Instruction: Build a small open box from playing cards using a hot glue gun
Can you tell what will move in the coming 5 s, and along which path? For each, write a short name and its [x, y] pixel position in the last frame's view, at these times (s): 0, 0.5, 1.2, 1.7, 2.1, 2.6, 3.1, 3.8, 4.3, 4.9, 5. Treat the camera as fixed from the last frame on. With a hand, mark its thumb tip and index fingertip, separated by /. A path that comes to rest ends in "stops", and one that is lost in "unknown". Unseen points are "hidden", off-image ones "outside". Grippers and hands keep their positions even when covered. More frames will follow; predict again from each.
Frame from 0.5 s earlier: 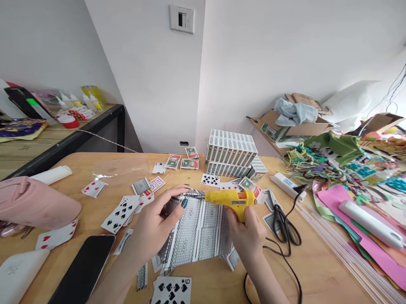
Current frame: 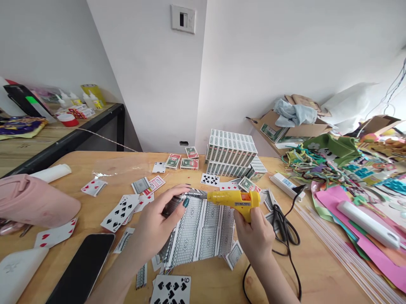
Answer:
yellow hot glue gun: [239, 200] [239, 200] [261, 208] [255, 211] [254, 212] stops
open box of playing cards: [198, 229] [200, 228] [201, 229] [199, 228] [199, 228] [199, 229] [198, 229] [173, 232] [175, 230] stops
left hand: [184, 203]/[188, 192] [184, 202]/[188, 191] [187, 210]/[191, 201] [184, 206]/[186, 203] [184, 207]/[187, 204] [186, 206]/[190, 203] [188, 206]/[179, 190] [175, 218]/[175, 186] [174, 212]/[175, 192] [174, 208]/[176, 194] [176, 207]/[176, 192]
right hand: [243, 209]/[245, 225] [244, 204]/[244, 201] [252, 212]/[261, 226] [249, 215]/[255, 222] [250, 216]/[263, 217] [197, 225]/[188, 199] [176, 279]/[186, 201] [184, 271]/[187, 192] [187, 268]/[190, 190] stops

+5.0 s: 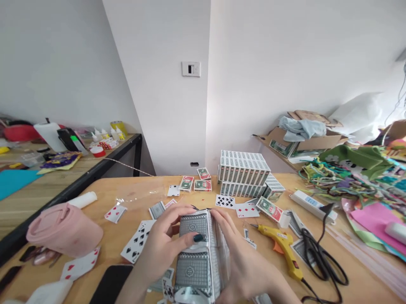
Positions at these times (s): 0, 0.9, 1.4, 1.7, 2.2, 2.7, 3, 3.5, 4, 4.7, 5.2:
open box of playing cards: [199, 255] [203, 251] [211, 255] [220, 254] [216, 259] [215, 263] [215, 267] [213, 272] [218, 260] [224, 258] [226, 255]
left hand: [199, 231]/[197, 215] [202, 233]/[196, 219] [201, 224]/[201, 214] [202, 229]/[202, 207] [198, 248]/[199, 218] [197, 256]/[196, 220] [190, 260]/[197, 223] [189, 268]/[191, 228] [195, 251]/[200, 227] [195, 251]/[200, 224] [192, 253]/[200, 227]
right hand: outside/[210, 210] [222, 302]/[209, 213] outside/[213, 211] outside/[221, 209] outside/[216, 214] outside/[215, 216] outside/[214, 220] outside/[206, 229] [237, 301]/[218, 216] [233, 295]/[219, 219] [238, 289]/[222, 220]

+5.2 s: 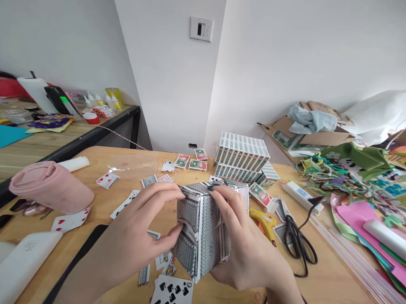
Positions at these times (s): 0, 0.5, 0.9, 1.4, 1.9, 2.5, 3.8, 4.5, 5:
open box of playing cards: [208, 227] [210, 226] [210, 225] [209, 228] [209, 229] [209, 232] [219, 225] [197, 218] [193, 215]
left hand: [174, 221]/[185, 198] [174, 219]/[185, 198] [174, 219]/[185, 199] [172, 219]/[187, 200] [171, 220]/[187, 201] [172, 221]/[184, 205] [178, 203]/[185, 187] [188, 187]/[190, 185] [186, 188]/[190, 188]
right hand: [215, 257]/[210, 194] [217, 253]/[210, 195] [220, 255]/[208, 196] [213, 259]/[203, 198] [214, 261]/[202, 198] [212, 265]/[201, 200] [244, 193]/[236, 174] [226, 183]/[218, 185] [218, 184]/[207, 184]

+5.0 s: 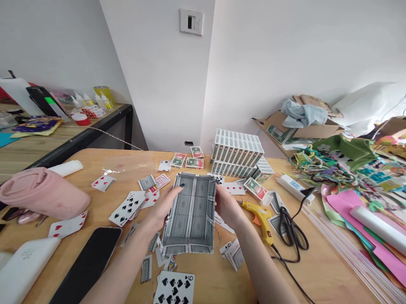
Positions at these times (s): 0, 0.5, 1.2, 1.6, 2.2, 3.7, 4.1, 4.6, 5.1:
open box of playing cards: [191, 213] [184, 209] [188, 207] [188, 207] [187, 203] [192, 200] stops
cut playing card piece with gray back: [235, 256] [235, 256] [235, 256] [235, 256] [235, 256] [198, 219] [204, 214] stops
left hand: [183, 187]/[187, 187] [177, 190]/[178, 188] [165, 196]/[172, 188] [168, 232]/[173, 238] [203, 230]/[209, 228] [190, 219]/[195, 217] [201, 211]/[207, 208] [201, 208]/[206, 207] [203, 215]/[210, 214]
right hand: [215, 182]/[204, 182] [223, 181]/[213, 181] [228, 189]/[223, 195] [219, 227]/[211, 224] [229, 233]/[227, 215] [214, 225]/[206, 226] [220, 220]/[214, 216] [220, 220]/[218, 210] [221, 220]/[218, 210]

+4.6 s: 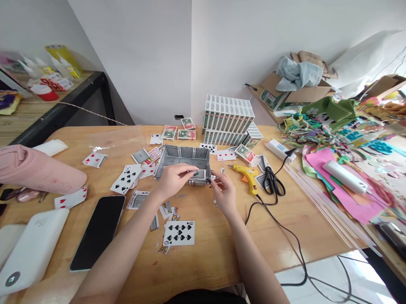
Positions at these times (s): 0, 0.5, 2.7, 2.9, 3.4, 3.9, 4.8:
yellow hot glue gun: [249, 176] [249, 176] [253, 163] [241, 170] [210, 197] [214, 197] [216, 199]
cut playing card piece with gray back: [199, 175] [199, 176] [181, 163] [172, 163] [180, 168] stops
left hand: [194, 172]/[199, 171] [196, 177]/[203, 176] [178, 158]/[175, 155] [173, 158]/[172, 155] [178, 161]/[176, 159] [178, 164]/[179, 160] [182, 165]/[176, 163]
right hand: [212, 180]/[210, 173] [212, 180]/[209, 173] [244, 173]/[250, 179] [229, 179]/[235, 183] [200, 204]/[199, 203] [201, 203]/[203, 207] [202, 207]/[204, 209]

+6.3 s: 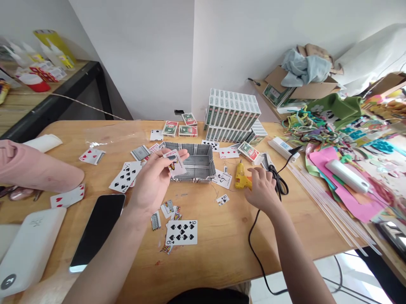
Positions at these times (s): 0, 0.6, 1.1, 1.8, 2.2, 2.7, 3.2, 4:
cut playing card piece with gray back: [175, 163] [177, 165] [185, 167] [185, 168] [185, 171] [190, 168] [184, 174] [205, 175]
small playing card scrap with black pips: [223, 199] [220, 194] [196, 181] [194, 179] [193, 181] [198, 181] [192, 186] [215, 187]
left hand: [173, 158]/[172, 154] [174, 156]/[174, 154] [184, 159]/[180, 158] [184, 160]/[180, 160] [183, 159]/[180, 159] [194, 162]/[190, 160] [185, 163]/[187, 162] [201, 180]/[213, 171]
right hand: [248, 187]/[246, 174] [221, 194]/[222, 200] [204, 189]/[195, 187] [202, 189]/[192, 186] [198, 193]/[190, 184] [203, 190]/[200, 204] [194, 194]/[197, 208] [212, 176]/[224, 187]

